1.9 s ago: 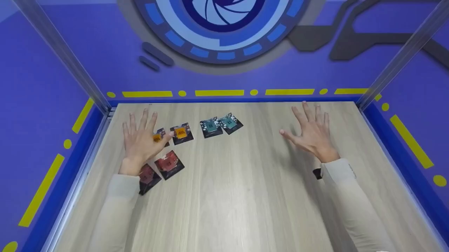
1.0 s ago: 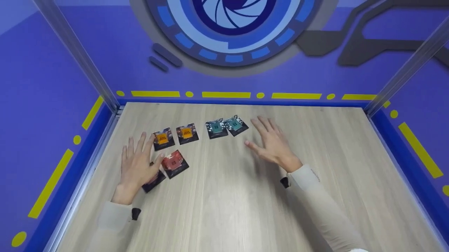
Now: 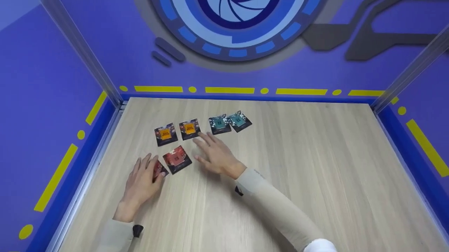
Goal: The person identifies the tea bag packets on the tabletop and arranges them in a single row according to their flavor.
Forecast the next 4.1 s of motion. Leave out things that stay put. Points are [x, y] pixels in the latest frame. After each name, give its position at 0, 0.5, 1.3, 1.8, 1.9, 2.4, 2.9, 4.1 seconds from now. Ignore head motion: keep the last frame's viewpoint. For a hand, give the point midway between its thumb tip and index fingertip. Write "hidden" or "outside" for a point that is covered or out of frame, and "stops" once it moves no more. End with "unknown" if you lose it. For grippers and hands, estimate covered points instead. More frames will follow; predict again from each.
red tea bag packet: [177, 160] [175, 159] [176, 159] [184, 163] [186, 164] [201, 168] [217, 168] [264, 167]
right hand: [197, 149] [180, 164] [177, 168] [184, 173] [186, 173] [202, 177] [217, 177] [261, 174]

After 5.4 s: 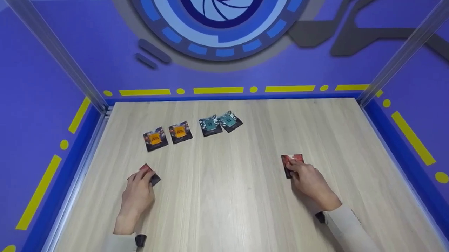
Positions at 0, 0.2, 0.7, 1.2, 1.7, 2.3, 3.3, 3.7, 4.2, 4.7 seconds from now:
red tea bag packet: [293, 165] [297, 165] [304, 165] stops
red tea bag packet: [145, 176] [144, 176] [148, 177] [159, 175] [174, 172] [199, 168] [237, 167] [252, 166] [266, 166] [278, 166]
left hand: [155, 179] [155, 179] [159, 180] [170, 179] [185, 176] [210, 173] [246, 172] [261, 173] [275, 174] [287, 174]
right hand: [291, 171] [295, 171] [301, 170] stops

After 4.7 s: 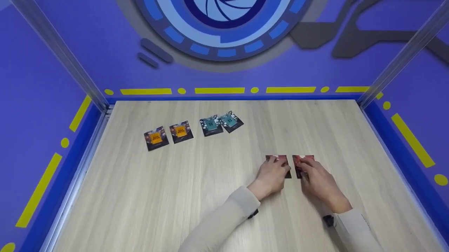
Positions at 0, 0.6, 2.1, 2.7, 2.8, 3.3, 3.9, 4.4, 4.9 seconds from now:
teal tea bag packet: [231, 121] [231, 121] [231, 121] [230, 121] [230, 121] [232, 122] [235, 126] [236, 130] [238, 135]
left hand: [287, 175] [293, 173] [257, 131] [243, 124] [244, 125] [242, 128] [246, 134] [246, 138] [247, 142]

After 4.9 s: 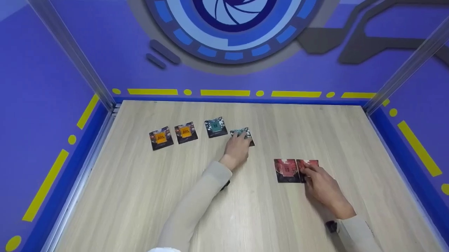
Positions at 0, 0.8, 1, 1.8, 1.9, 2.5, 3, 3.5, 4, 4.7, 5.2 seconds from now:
teal tea bag packet: [242, 137] [245, 150] [247, 154] [257, 164] [258, 166] [264, 170] stops
left hand: [251, 144] [254, 157] [255, 161] [265, 173] [267, 174] [273, 179] [274, 178] [272, 176] [258, 154] [236, 133] [226, 128]

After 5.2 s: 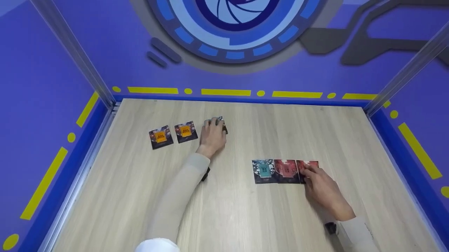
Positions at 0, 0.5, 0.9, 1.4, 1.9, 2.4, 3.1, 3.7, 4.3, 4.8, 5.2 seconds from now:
teal tea bag packet: [215, 127] [216, 127] [217, 128] [218, 131] [220, 136] [223, 144] [227, 153] [233, 162] [239, 168] [242, 172] [242, 171]
left hand: [227, 128] [226, 129] [227, 130] [228, 135] [230, 140] [232, 148] [237, 156] [243, 165] [250, 172] [253, 177] [254, 176]

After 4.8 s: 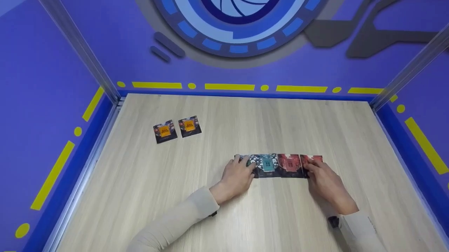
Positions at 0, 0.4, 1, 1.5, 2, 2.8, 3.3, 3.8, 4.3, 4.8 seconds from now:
orange tea bag packet: [189, 126] [189, 126] [189, 126] [189, 126] [189, 126] [189, 125] [191, 128] [199, 134] [207, 143] [212, 150]
left hand: [257, 171] [257, 171] [247, 157] [230, 144] [212, 131] [202, 127] [205, 130] [212, 137] [219, 145] [224, 153]

